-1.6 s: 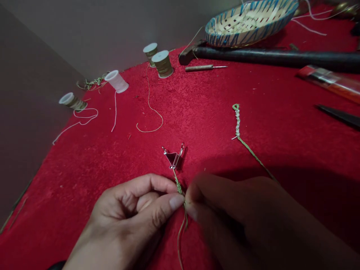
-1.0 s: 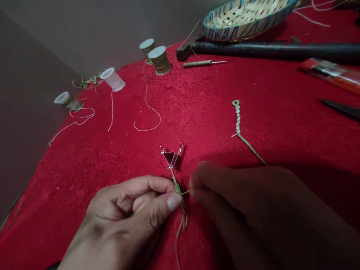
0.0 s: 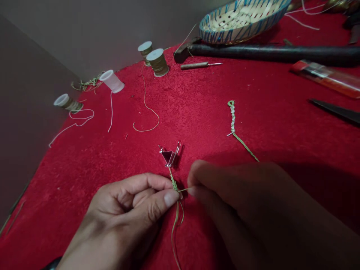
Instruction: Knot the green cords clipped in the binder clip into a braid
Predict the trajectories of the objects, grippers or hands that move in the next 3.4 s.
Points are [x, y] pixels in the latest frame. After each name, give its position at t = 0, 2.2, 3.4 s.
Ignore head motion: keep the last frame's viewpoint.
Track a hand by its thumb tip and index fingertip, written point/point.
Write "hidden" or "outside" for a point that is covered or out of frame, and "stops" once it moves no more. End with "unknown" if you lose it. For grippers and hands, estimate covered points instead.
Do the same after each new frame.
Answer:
left hand: [181, 183]/[172, 187] [190, 193]/[176, 200] [182, 190]/[177, 200]
right hand: [198, 188]/[197, 201] [203, 175]/[207, 191] [188, 191]/[188, 205]

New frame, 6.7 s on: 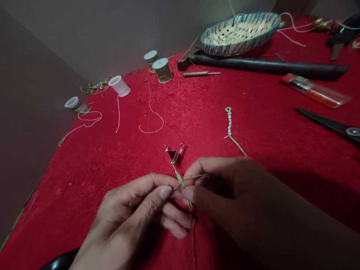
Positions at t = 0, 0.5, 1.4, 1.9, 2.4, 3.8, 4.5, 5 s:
green cords being braided: [182, 184] [182, 184] [181, 187] [181, 186] [181, 187] [179, 189] stops
left hand: [184, 184]/[185, 194] [179, 189]/[182, 194] [155, 198]/[171, 195] unknown
right hand: [180, 189]/[185, 211] [181, 187]/[183, 208] [179, 189]/[176, 191] [182, 186]/[179, 188] [183, 196]/[189, 212] [184, 203]/[182, 218] [183, 206]/[189, 229] [187, 193]/[186, 219]

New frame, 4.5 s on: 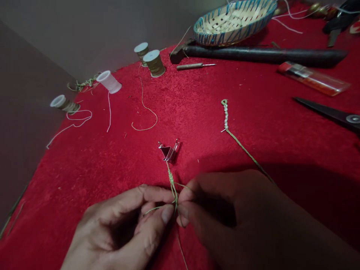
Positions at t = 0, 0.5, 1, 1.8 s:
right hand: [179, 206]/[186, 230] [183, 192]/[183, 220] [197, 199]/[186, 208] [178, 196]/[178, 220]

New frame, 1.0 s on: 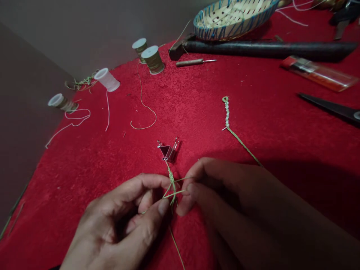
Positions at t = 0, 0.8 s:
right hand: [197, 199]/[186, 209] [178, 196]/[177, 220]

